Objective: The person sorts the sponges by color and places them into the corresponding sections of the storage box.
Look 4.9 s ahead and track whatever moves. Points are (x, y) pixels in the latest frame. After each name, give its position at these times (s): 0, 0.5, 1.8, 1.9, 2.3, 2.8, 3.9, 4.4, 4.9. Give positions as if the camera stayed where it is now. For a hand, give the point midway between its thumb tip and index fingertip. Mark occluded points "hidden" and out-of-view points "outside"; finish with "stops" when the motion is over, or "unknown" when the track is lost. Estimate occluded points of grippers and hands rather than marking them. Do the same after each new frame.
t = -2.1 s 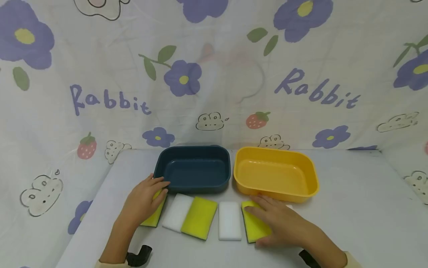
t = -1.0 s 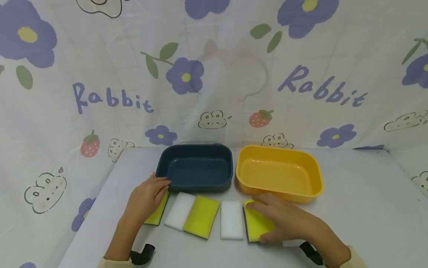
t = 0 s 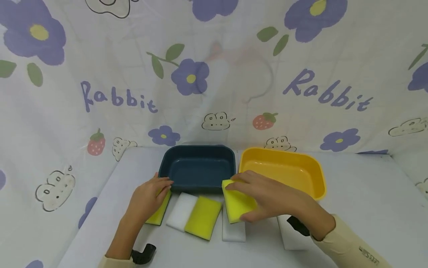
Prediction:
yellow scouring sponge: (239, 200) (221, 180) (200, 176) (200, 176) (195, 176) (183, 174) (179, 172) stops
right hand: (234, 198) (219, 179) (201, 174) (200, 174) (197, 174) (187, 172) (182, 166) (184, 196) (175, 213)

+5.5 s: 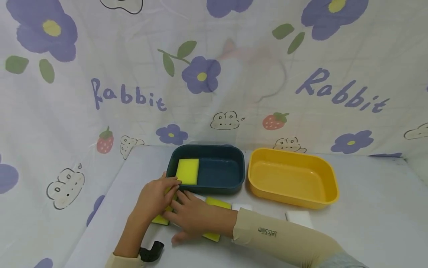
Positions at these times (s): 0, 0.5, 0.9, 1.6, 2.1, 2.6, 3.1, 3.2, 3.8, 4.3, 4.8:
yellow scouring sponge: (162, 217) (160, 218) (157, 219) (157, 232) (158, 235) (162, 229) (175, 227) (176, 226) (183, 196) (198, 174) (207, 168)
right hand: (174, 218) (166, 211) (167, 210) (168, 233) (168, 229) (173, 230) (182, 227) (183, 226) (189, 197) (202, 177) (209, 171)

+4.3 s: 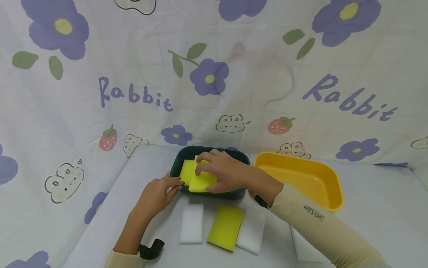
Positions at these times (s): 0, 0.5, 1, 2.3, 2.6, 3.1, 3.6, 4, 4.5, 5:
yellow scouring sponge: (203, 175) (212, 170) (213, 174) stops
right hand: (206, 178) (213, 173) (216, 176) (213, 179) (213, 179) (210, 177) (208, 187) (213, 202) (217, 225) (218, 228)

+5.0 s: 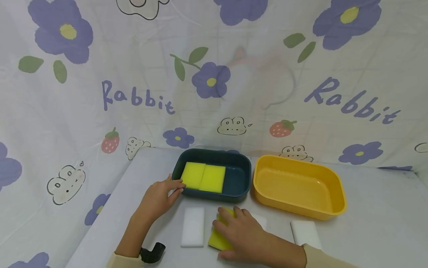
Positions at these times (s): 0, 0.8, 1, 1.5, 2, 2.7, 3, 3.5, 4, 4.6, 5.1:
yellow scouring sponge: (224, 231) (222, 235) (222, 235) (223, 211) (229, 183) (232, 175) (233, 177) (233, 179) stops
right hand: (219, 231) (218, 229) (216, 230) (219, 210) (225, 182) (229, 175) (230, 176) (231, 180) (230, 176) stops

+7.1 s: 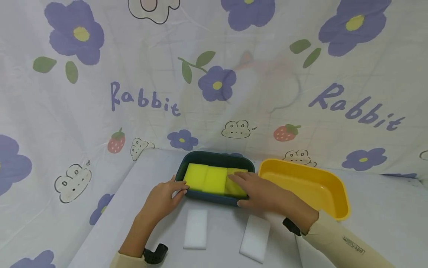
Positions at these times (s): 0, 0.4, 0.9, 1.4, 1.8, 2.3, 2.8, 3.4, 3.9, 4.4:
left hand: (194, 185) (194, 185) (194, 185) (194, 185) (195, 186) (195, 185) (201, 187) (211, 225) stops
right hand: (235, 184) (239, 201) (255, 213) (291, 206) (320, 208) (327, 212) (327, 212) (327, 213) (325, 211) (330, 212)

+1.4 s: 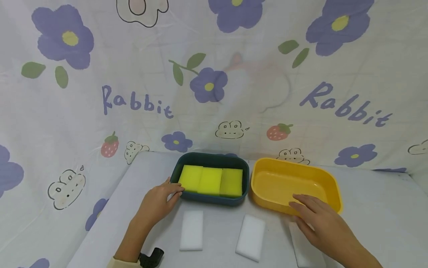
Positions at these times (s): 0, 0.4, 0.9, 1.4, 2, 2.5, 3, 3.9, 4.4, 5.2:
white sponge: (192, 230) (192, 230) (192, 230) (192, 230) (194, 232) (194, 231) (196, 231) (238, 223) (253, 213) (269, 187)
left hand: (189, 187) (190, 187) (190, 187) (196, 188) (207, 225) (204, 225) (207, 223) (247, 218) (261, 209) (273, 183)
right hand: (284, 205) (313, 205) (320, 209) stops

